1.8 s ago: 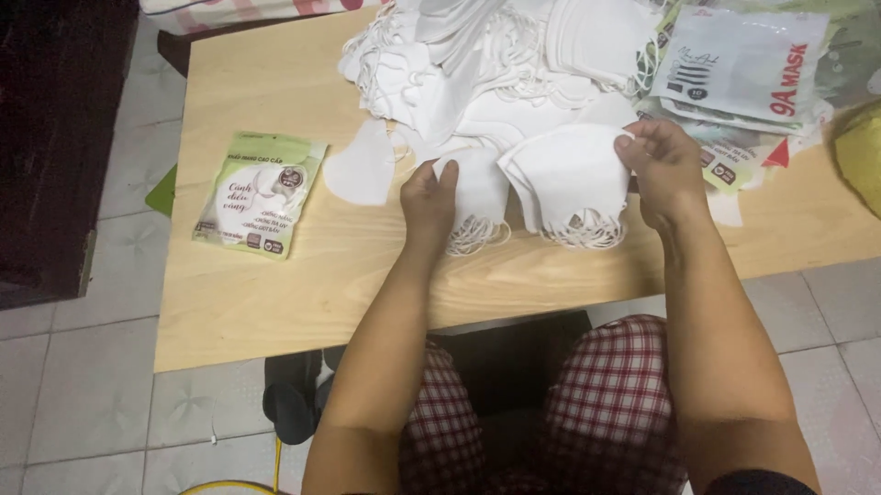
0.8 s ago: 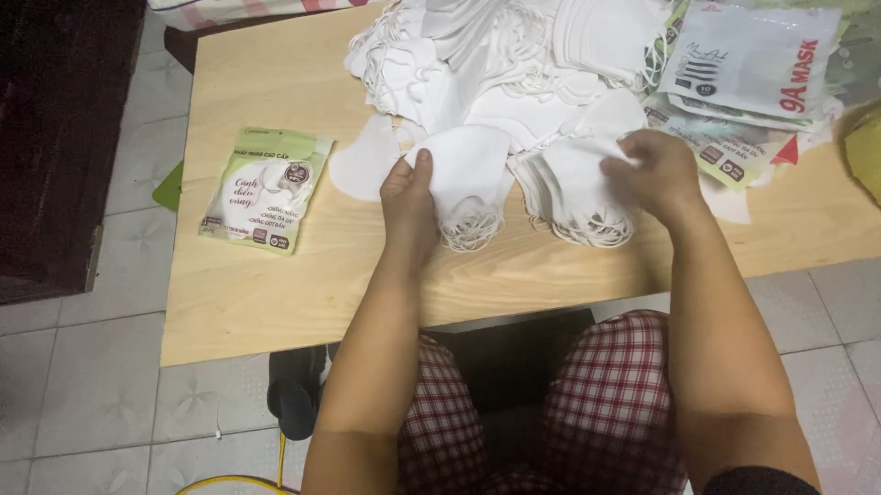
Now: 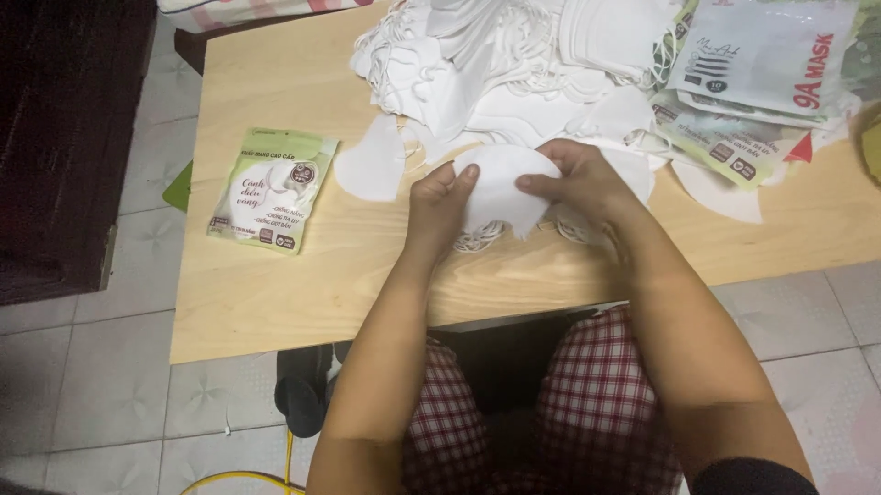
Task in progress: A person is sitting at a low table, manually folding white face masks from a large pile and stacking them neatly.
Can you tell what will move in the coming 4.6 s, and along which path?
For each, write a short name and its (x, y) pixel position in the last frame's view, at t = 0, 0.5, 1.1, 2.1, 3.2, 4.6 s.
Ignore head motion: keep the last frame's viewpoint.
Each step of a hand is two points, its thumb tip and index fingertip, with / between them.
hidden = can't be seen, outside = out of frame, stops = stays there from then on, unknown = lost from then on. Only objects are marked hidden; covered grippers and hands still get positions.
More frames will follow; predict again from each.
stack of white face masks: (485, 193) (465, 178) (468, 176) (468, 178) (475, 185) (473, 187)
white face mask: (501, 184) (462, 164) (466, 165) hidden hidden hidden
white face mask: hidden (583, 175) (587, 170) (465, 166) hidden hidden
left hand: (471, 168)/(475, 163) (417, 156)/(425, 148) (426, 155)/(426, 148) (419, 157)/(424, 149) (448, 162)/(451, 153) (437, 167)/(401, 120)
right hand: (522, 186)/(525, 171) (609, 177)/(630, 148) (623, 177)/(631, 159) (590, 136)/(597, 130) (515, 164)/(518, 164) (599, 175)/(613, 159)

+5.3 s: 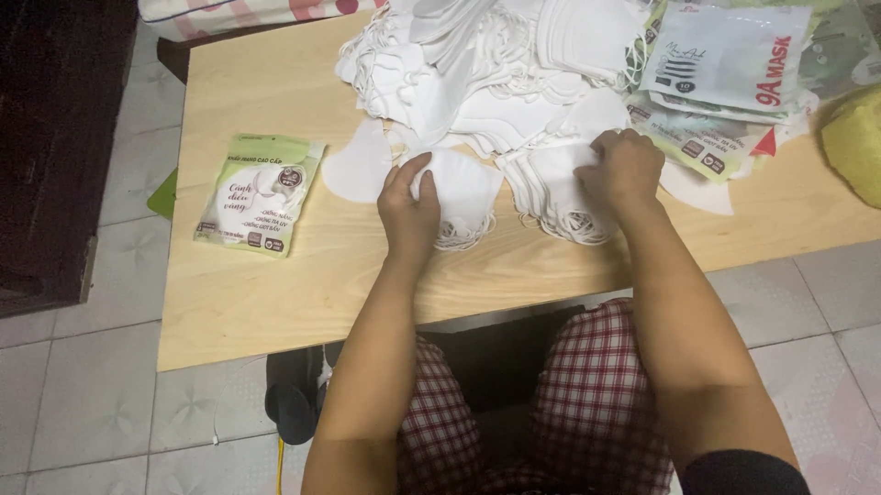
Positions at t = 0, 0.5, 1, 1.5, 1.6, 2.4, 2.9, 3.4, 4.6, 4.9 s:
white face mask: (562, 176) (528, 166) (464, 185) (458, 178) (458, 179) (456, 181) (457, 181) (460, 181) hidden hidden
white face mask: hidden hidden hidden (573, 180) (573, 180) (557, 174) (566, 181) (557, 160) (461, 185) (460, 173)
left hand: (425, 174)/(429, 155) (426, 160)/(426, 152) (437, 170)/(420, 139) (424, 167)/(422, 150) (423, 166)/(424, 152) (420, 167)/(420, 152) (420, 169)/(421, 153) (427, 169)/(425, 154) (432, 169)/(422, 152) (419, 165)/(421, 146)
right hand: (585, 168)/(600, 146) (538, 162)/(550, 143) (482, 174)/(489, 156) (591, 182)/(612, 161) (601, 180)/(618, 157) (596, 141)/(592, 136) (611, 171)/(612, 143) (603, 139)/(598, 117) (483, 187)/(487, 149) (587, 168)/(598, 140)

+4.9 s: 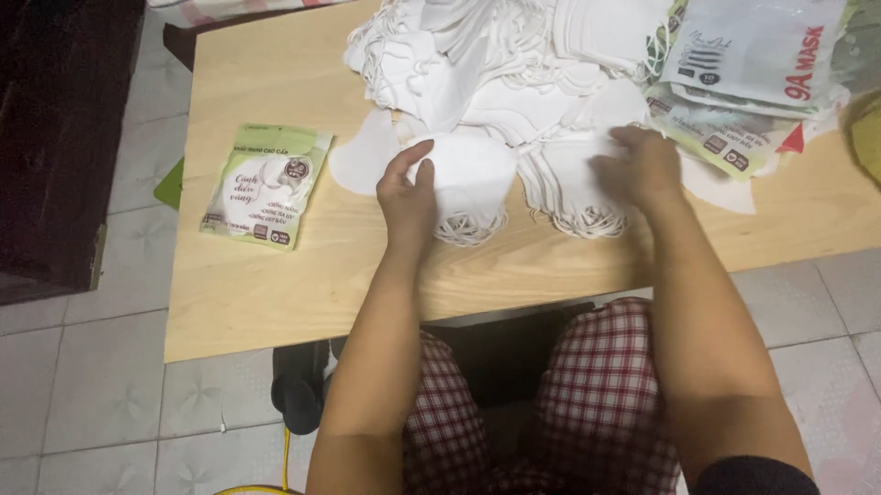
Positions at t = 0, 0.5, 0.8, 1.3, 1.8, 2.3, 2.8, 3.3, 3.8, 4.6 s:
white face mask: (575, 172) (584, 164) (523, 163) (474, 170) (470, 175) (472, 168) (466, 163) hidden hidden hidden
white face mask: hidden hidden hidden hidden (578, 173) (577, 150) (584, 115) (533, 133) (487, 152) (481, 175)
left hand: (428, 163)/(431, 143) (422, 166)/(424, 147) (433, 148)/(431, 142) (430, 156)/(432, 156) (436, 154)/(434, 156) (425, 152)/(436, 154) (410, 153)/(426, 153) (423, 151)/(441, 150) (426, 153)/(443, 150) (433, 158)/(448, 159)
right hand: (599, 165)/(611, 137) (626, 144)/(634, 133) (556, 148)/(559, 141) (551, 154)/(562, 125) (606, 174)/(627, 147) (610, 124)/(621, 108) (616, 107)/(608, 98) (566, 115)/(569, 107) (524, 137)/(523, 131) (500, 155)/(502, 151)

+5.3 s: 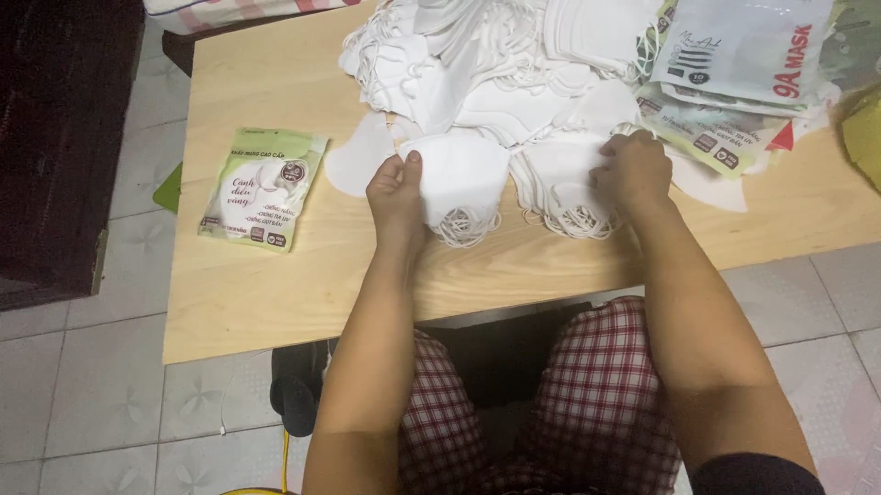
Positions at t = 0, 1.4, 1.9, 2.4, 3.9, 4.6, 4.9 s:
white face mask: (567, 168) (469, 174) (462, 171) (469, 173) hidden hidden hidden
white face mask: hidden hidden (563, 173) (572, 152) (464, 171) hidden hidden
white face mask: hidden hidden hidden hidden (559, 169) (471, 173) (466, 175)
left hand: (408, 155)/(418, 157) (427, 157)/(431, 154) (419, 155)/(423, 150) (430, 157)/(426, 151) (421, 154)/(419, 149) (433, 158)/(426, 149) (433, 157)/(427, 153)
right hand: (601, 173)/(608, 154) (531, 150)/(530, 138) (590, 177)/(599, 157) (597, 136)/(602, 126) (586, 164)/(593, 155) (502, 166)/(508, 161) (493, 164)/(498, 160)

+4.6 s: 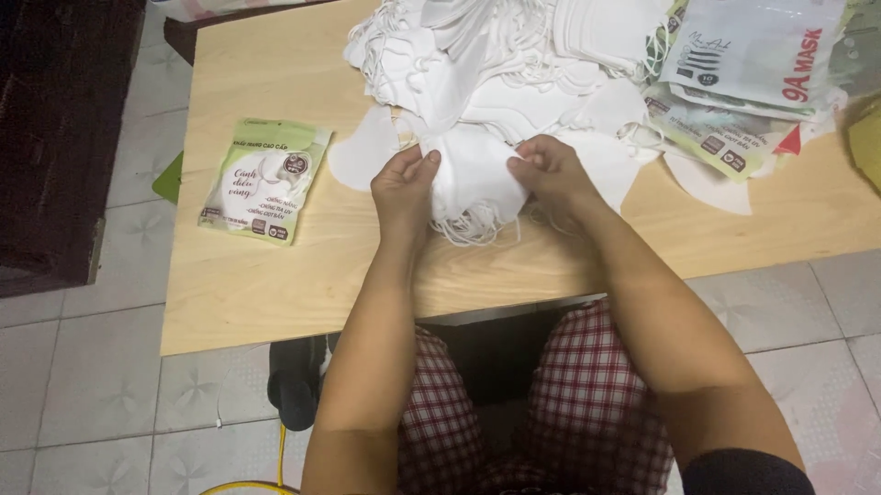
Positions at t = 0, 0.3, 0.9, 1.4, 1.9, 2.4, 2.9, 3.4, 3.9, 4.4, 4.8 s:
white face mask: hidden hidden hidden (580, 170) (534, 147) (468, 175) (466, 172) (464, 171) hidden hidden hidden
white face mask: hidden hidden hidden hidden hidden hidden (566, 166) (569, 165) (484, 177) (467, 178) (464, 170)
left hand: (437, 155)/(431, 145) (438, 153)/(432, 149) (421, 147)/(421, 144) (421, 152)/(412, 138) (428, 155)/(418, 142) (434, 153)/(429, 150) (425, 157)/(424, 148) (425, 155)/(422, 147) (432, 156)/(427, 149) (439, 150)/(433, 149) (425, 154)/(424, 146)
right hand: (508, 163)/(513, 159) (498, 161)/(504, 157) (584, 148)/(594, 131) (602, 168)/(626, 141) (569, 132)/(570, 127) (496, 156)/(497, 152) (577, 159)/(587, 145) (585, 152)/(599, 143) (500, 158)/(507, 158) (474, 161)/(484, 159) (584, 165)/(598, 143)

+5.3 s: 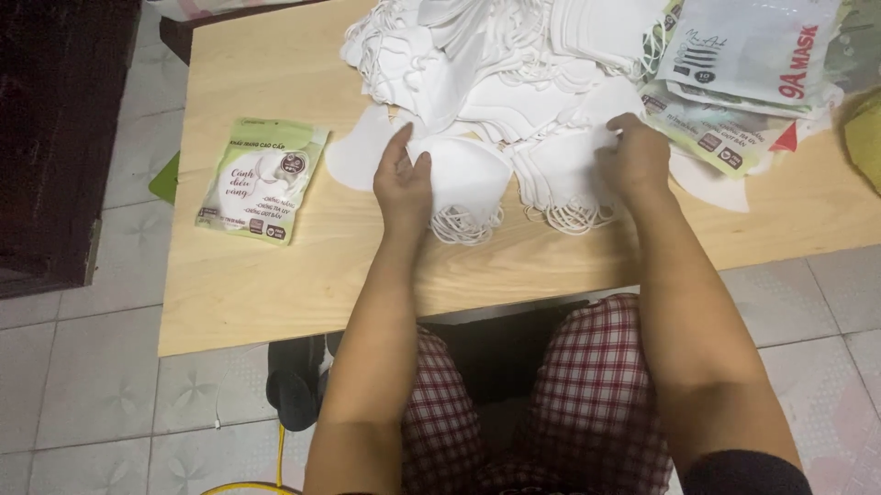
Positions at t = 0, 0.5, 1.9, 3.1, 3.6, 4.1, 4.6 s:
white face mask: (573, 165) (503, 147) (461, 156) hidden hidden hidden hidden
white face mask: hidden hidden (573, 156) (464, 158) (455, 147) stops
left hand: (426, 154)/(410, 122) (421, 159)/(427, 150) (419, 147)/(424, 140) (422, 145)/(431, 141) (409, 138)/(419, 138) (398, 139)/(406, 137) (406, 144)/(388, 121)
right hand: (609, 154)/(613, 131) (539, 130)/(542, 123) (596, 148)/(610, 135) (476, 147)/(493, 130) (579, 169)/(598, 143) (542, 189)/(560, 165) (573, 153)/(572, 152)

